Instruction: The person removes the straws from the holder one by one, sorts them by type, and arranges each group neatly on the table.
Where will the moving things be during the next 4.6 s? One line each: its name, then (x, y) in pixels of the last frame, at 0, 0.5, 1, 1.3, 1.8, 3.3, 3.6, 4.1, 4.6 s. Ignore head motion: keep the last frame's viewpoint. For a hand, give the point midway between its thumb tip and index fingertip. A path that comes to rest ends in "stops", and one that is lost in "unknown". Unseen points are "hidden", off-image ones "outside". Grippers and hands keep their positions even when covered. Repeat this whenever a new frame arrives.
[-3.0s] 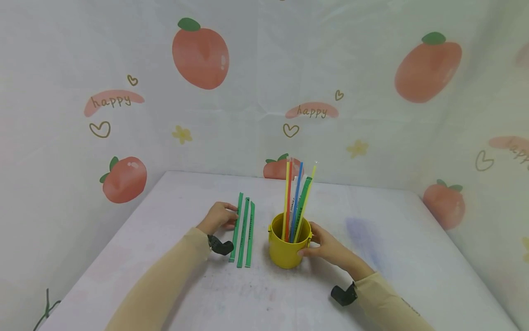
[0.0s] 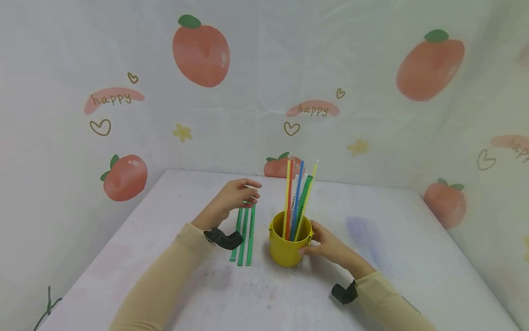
left hand: (256, 190) (278, 193) (291, 198) (296, 201) (297, 201) (302, 212) stops

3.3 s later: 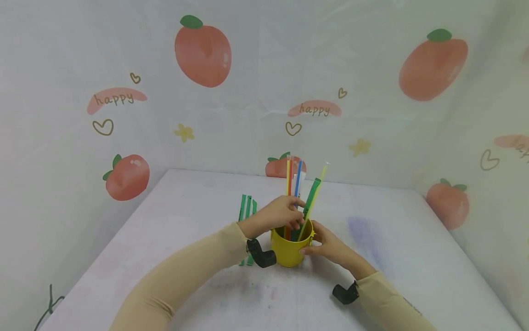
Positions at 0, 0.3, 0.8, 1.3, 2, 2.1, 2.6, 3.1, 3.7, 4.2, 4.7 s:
green wrapped straw: (307, 209) (308, 209) (308, 210) (305, 209) (295, 196) (294, 192) (282, 173) (263, 163) (247, 177) (241, 190) (235, 205)
left hand: (303, 212) (305, 215) (307, 218) (305, 215) (295, 196) (294, 192) (279, 170) (259, 157) (243, 166) (237, 175) (232, 190)

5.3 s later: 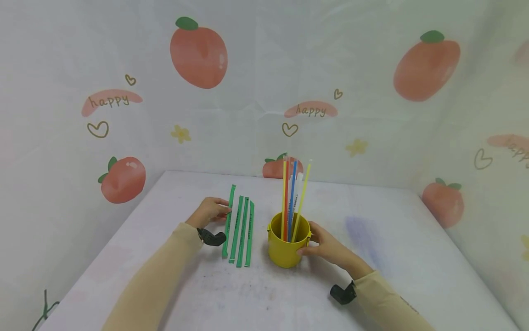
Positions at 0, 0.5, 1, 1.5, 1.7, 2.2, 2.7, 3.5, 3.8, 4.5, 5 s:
green wrapped straw: (228, 221) (229, 226) (230, 227) (230, 228) (231, 227) (230, 227) (229, 228) (233, 203) stops
left hand: (227, 209) (228, 215) (229, 216) (229, 217) (229, 217) (228, 217) (228, 217) (229, 198) (245, 193) (275, 199) (279, 200)

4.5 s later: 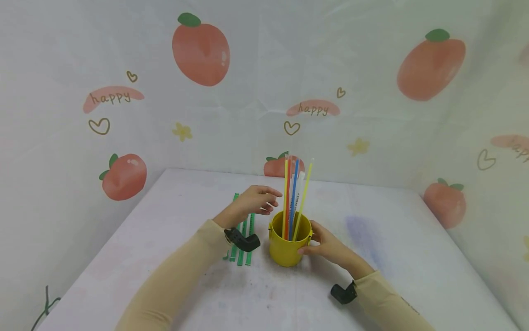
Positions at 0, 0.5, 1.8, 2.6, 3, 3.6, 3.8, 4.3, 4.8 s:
left hand: (276, 198) (281, 199) (286, 205) (287, 200) (287, 201) (289, 202) (291, 203) (293, 204) (289, 200)

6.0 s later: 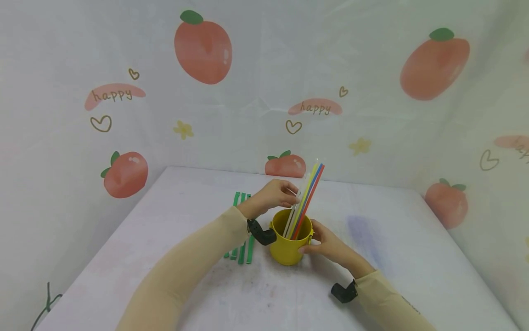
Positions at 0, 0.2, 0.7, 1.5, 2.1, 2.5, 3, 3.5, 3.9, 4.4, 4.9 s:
white wrapped straw: (294, 206) (294, 206) (291, 202) (275, 176) (244, 172) (233, 187) (224, 207) (222, 222) stops
left hand: (298, 199) (297, 200) (294, 195) (270, 156) (237, 150) (228, 165) (223, 188) (222, 204) (224, 208) stops

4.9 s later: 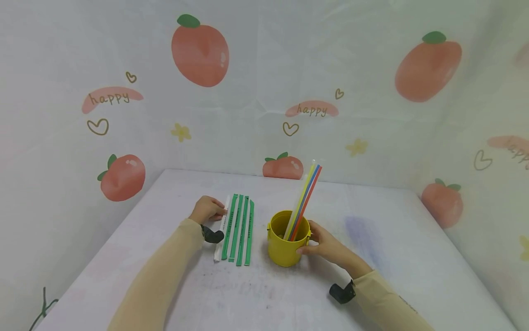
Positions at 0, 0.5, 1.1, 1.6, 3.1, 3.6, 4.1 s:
white wrapped straw: (222, 227) (222, 228) (227, 202) stops
left hand: (221, 212) (221, 211) (220, 208) (232, 190) (294, 194) (297, 197) (298, 200)

